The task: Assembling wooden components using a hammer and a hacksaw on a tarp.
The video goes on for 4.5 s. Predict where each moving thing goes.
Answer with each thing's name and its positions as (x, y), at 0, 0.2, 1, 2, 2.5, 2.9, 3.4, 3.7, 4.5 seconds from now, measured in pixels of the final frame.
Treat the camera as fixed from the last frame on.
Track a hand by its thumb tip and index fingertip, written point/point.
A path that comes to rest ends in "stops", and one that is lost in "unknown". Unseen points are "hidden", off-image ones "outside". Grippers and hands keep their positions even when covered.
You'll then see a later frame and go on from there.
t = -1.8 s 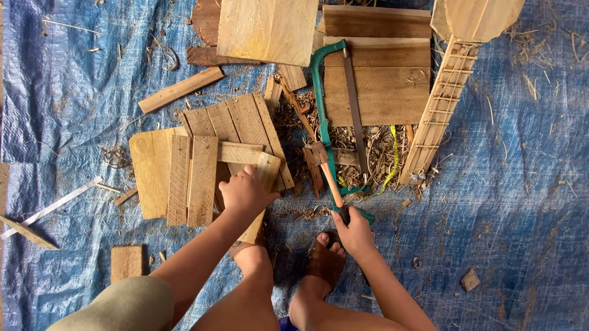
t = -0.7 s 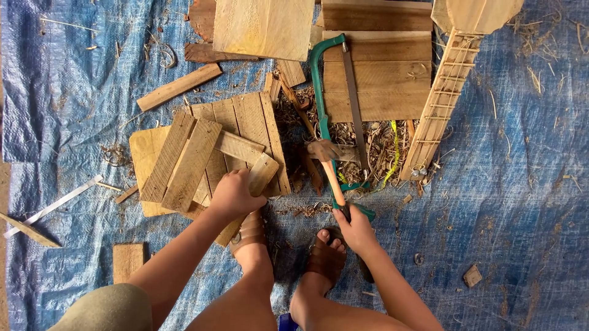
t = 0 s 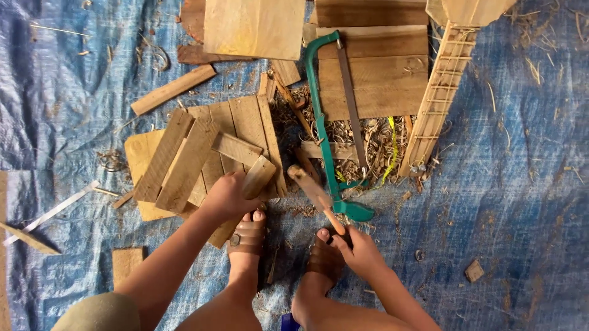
claw hammer with wooden handle and black grip: (337, 226) (337, 231) (339, 224) (343, 215) (343, 214) (344, 215) (344, 215) (345, 216) (334, 218)
wooden slat frame: (202, 175) (204, 175) (211, 170) (204, 165) (208, 164) (208, 165) (199, 162) (199, 163) (194, 169)
left hand: (259, 200)/(242, 189) (263, 198)/(243, 191) (257, 203)/(241, 177) (255, 182)/(241, 158) (262, 174)/(238, 139) (270, 174)/(253, 123) (258, 181)/(249, 138) (264, 181)/(245, 128) (231, 201)/(225, 179)
right hand: (337, 240)/(341, 240) (336, 247)/(338, 233) (337, 241)/(335, 237) (341, 232)/(342, 231) (342, 231)/(343, 233) (341, 231)/(343, 233) (343, 227)/(343, 230) (344, 227)/(343, 229) (333, 234)/(335, 231)

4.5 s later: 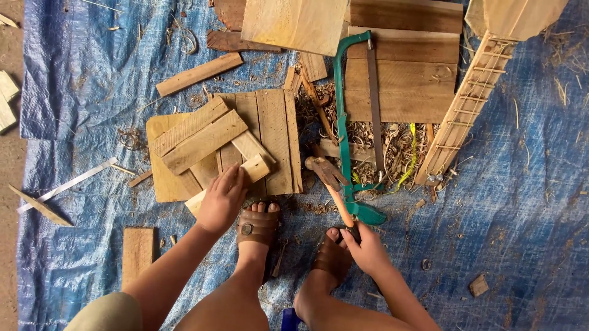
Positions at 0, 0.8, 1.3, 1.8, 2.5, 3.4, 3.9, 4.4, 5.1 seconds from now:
claw hammer with wooden handle and black grip: (346, 217) (338, 224) (318, 207) (326, 203) (319, 194) (351, 200) (361, 209) (347, 220) (354, 223)
wooden slat frame: (212, 154) (217, 152) (214, 150) (214, 150) (216, 152) (211, 145) (150, 160) (47, 172) (65, 198)
left hand: (245, 190)/(241, 167) (262, 183)/(241, 153) (261, 183)/(229, 148) (264, 182)/(227, 145) (262, 181)/(222, 144) (234, 180)/(223, 159) (111, 158)/(127, 157) (62, 165)/(80, 179) (150, 176)/(134, 182)
right hand: (344, 233)/(345, 230) (332, 234)/(341, 225) (318, 218)/(327, 216) (316, 213)/(327, 211) (314, 207)/(319, 213) (339, 208)/(336, 219) (350, 221)/(347, 228) (344, 229)/(345, 229) (348, 230)/(350, 239)

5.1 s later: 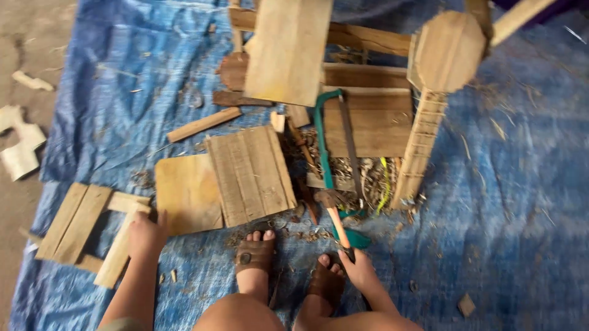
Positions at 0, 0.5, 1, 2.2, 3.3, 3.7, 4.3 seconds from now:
claw hammer with wooden handle and black grip: (342, 237) (386, 227) (412, 186) (399, 190) stops
wooden slat frame: (92, 232) (113, 226) stops
small yellow-stained wooden board: (190, 193) (172, 190) (246, 207) (277, 175) (276, 171) (274, 175) (273, 182)
green hacksaw: (339, 165) (339, 165) (339, 165) (339, 165) (374, 170) (376, 194) (336, 185)
left hand: (164, 213)/(148, 220) (142, 202)/(147, 212) (243, 204)/(239, 209) (280, 203)/(267, 164) (288, 212)/(291, 171) (304, 205)/(288, 173) (307, 205)/(291, 173)
right hand: (341, 253)/(344, 263) (378, 241)/(377, 245) (403, 196)/(414, 198) (341, 233)/(353, 229) (393, 219)/(387, 239) (410, 258)/(403, 263) (381, 240)/(372, 252)

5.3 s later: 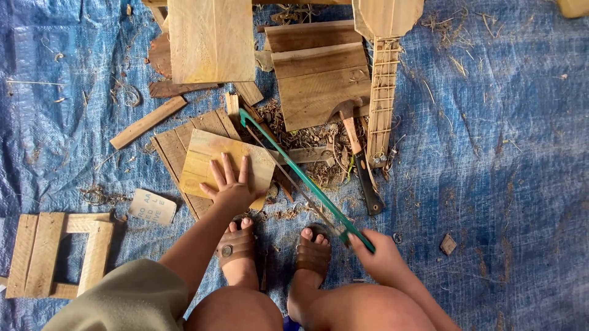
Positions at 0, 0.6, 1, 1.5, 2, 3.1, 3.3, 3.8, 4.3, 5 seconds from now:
small yellow-stained wooden board: (227, 169) (221, 167) (215, 164) (230, 181) (231, 176) (221, 170) (219, 169) (220, 169) (224, 166) (226, 165)
green hacksaw: (300, 179) (295, 182) (284, 163) (295, 180) (306, 195) (287, 164) (276, 162) (276, 158) (314, 192) (307, 187)
left hand: (267, 188)/(246, 157) (261, 186)/(238, 154) (255, 190)/(235, 150) (259, 219)/(257, 174) (265, 209)/(255, 169) (258, 197)/(242, 158) (255, 196)/(241, 156) (258, 194)/(240, 156) (263, 193)/(248, 159) (265, 193)/(249, 155)
right hand: (352, 240)/(355, 252) (348, 235)/(356, 256) (334, 205)/(342, 227) (341, 237)/(345, 250) (358, 264)/(355, 263) (342, 200)/(352, 225) (324, 210)/(334, 230) (330, 203)/(334, 220) (371, 253)/(369, 264) (359, 249)/(357, 259)

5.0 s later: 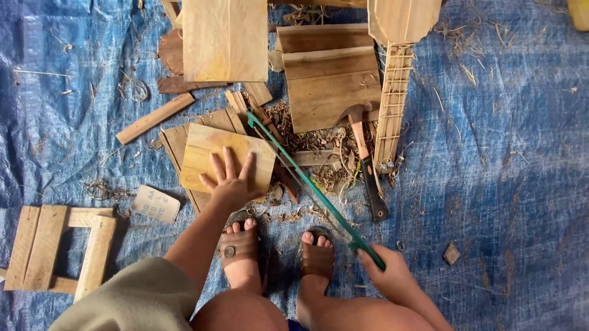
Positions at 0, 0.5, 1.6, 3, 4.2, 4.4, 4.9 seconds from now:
green hacksaw: (311, 188) (293, 173) (274, 146) (282, 156) (312, 198) (288, 166) (291, 173)
left hand: (267, 193)/(252, 154) (267, 191)/(250, 154) (261, 198)/(252, 158) (261, 202)/(258, 163) (262, 197)/(256, 158) (262, 201)/(257, 159) (258, 202)/(251, 158)
right hand: (361, 254)/(359, 264) (342, 239)/(340, 240) (310, 195)/(312, 207) (323, 215)/(322, 225) (362, 268)/(360, 274) (329, 229)/(328, 237) (336, 240)/(338, 248)

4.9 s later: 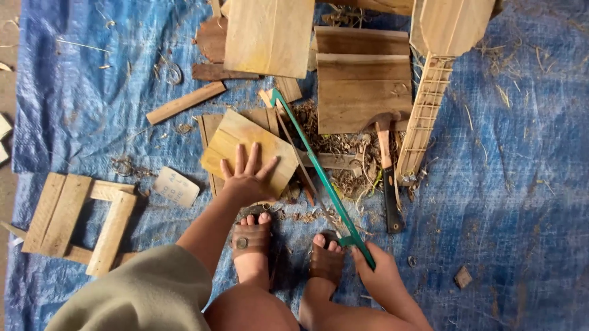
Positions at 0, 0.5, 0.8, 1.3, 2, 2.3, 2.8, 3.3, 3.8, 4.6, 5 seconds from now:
small yellow-stained wooden board: (250, 155) (250, 155) (250, 155) (256, 153) (262, 148) (258, 149) (261, 147) (262, 145) (259, 147) stops
green hacksaw: (317, 178) (304, 158) (322, 190) (326, 187) (329, 187) (330, 172) (320, 142) (329, 165) (311, 150) (332, 183) (323, 182)
left hand: (278, 202)/(278, 157) (278, 197)/(278, 154) (279, 201)/(279, 156) (279, 198)/(285, 155) (288, 192)/(292, 155) (287, 192)/(290, 152) (289, 183)/(290, 149) (289, 186)/(290, 150) (286, 190)/(287, 153) (288, 182)/(286, 155) (282, 187)/(286, 160)
right hand: (355, 254)/(355, 262) (334, 218)/(333, 235) (361, 268)/(359, 270) (359, 268)/(358, 271) (360, 267)/(357, 276) (373, 239)/(373, 248) (360, 191)/(365, 210) (368, 227)/(372, 247) (348, 210)/(352, 221) (375, 252)/(377, 264) (360, 253)/(363, 264)

